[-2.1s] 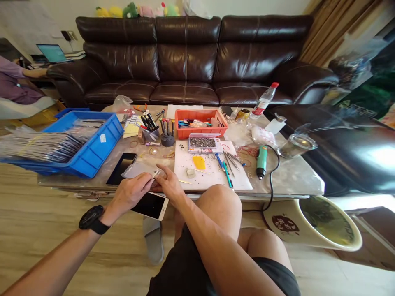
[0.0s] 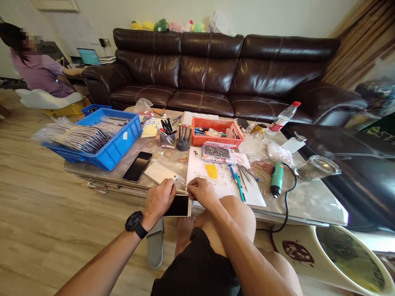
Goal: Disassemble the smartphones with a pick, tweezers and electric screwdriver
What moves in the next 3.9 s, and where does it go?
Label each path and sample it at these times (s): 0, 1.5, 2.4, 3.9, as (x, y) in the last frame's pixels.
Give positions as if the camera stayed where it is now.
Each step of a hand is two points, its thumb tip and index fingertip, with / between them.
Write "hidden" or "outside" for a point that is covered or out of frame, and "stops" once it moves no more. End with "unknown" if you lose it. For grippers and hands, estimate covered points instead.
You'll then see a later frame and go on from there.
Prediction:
phone back cover in clear plastic bag: (162, 173) (162, 174) (156, 161) (167, 167)
small thin phone trim strip: (183, 184) (179, 172) (159, 153) hidden
left hand: (171, 186)/(172, 189) (168, 179)/(168, 185) (157, 159)/(157, 164) (174, 176)/(165, 163)
right hand: (190, 189)/(188, 189) (182, 171)/(180, 169) (165, 149)/(164, 152) (165, 156)/(166, 155)

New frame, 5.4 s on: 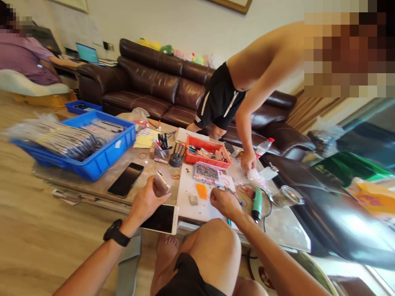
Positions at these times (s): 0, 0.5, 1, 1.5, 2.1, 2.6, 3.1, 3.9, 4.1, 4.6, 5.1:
white and rose-gold smartphone: (160, 219) (160, 219) (160, 219) (160, 219) (160, 219) (160, 219) (160, 219) (142, 261) (160, 246) (214, 269) (208, 254)
right hand: (211, 197)/(211, 198) (183, 166)/(180, 169) (171, 172)/(170, 176) (168, 171)/(170, 176) (172, 172)/(170, 173) (172, 173)/(170, 174) (166, 177)/(172, 187) (156, 189)/(156, 189) (171, 202)/(164, 214) (200, 249)/(190, 255) (224, 207)/(219, 206)

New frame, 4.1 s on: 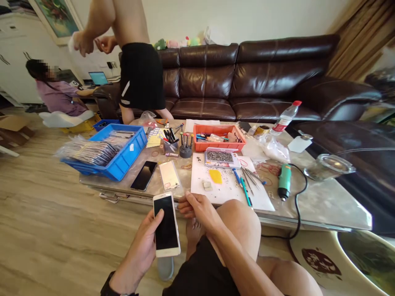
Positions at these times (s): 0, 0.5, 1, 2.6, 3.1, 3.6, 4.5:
white and rose-gold smartphone: (165, 224) (194, 235) (196, 233) hidden (194, 184) stops
left hand: (163, 212)/(164, 212) (196, 211)/(194, 206) (199, 210)/(201, 211) unknown
right hand: (180, 190)/(176, 201) (204, 226)/(198, 233) (235, 188)/(231, 188) (202, 186)/(205, 184) (201, 187)/(204, 184) (203, 171)/(201, 174) (201, 169)/(201, 172)

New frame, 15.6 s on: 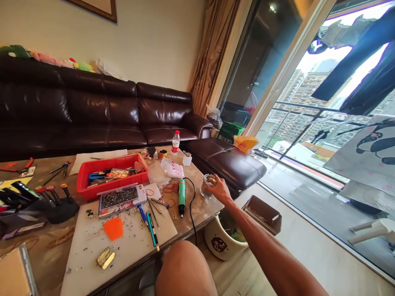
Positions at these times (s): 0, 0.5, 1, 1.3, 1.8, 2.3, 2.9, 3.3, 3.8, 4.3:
white and rose-gold smartphone: hidden hidden (58, 292) (55, 286) outside outside outside outside (19, 293) (69, 270)
clear glass cup: (209, 185) (201, 177) stops
right hand: (206, 183)/(212, 175) (197, 176)/(206, 168) unknown

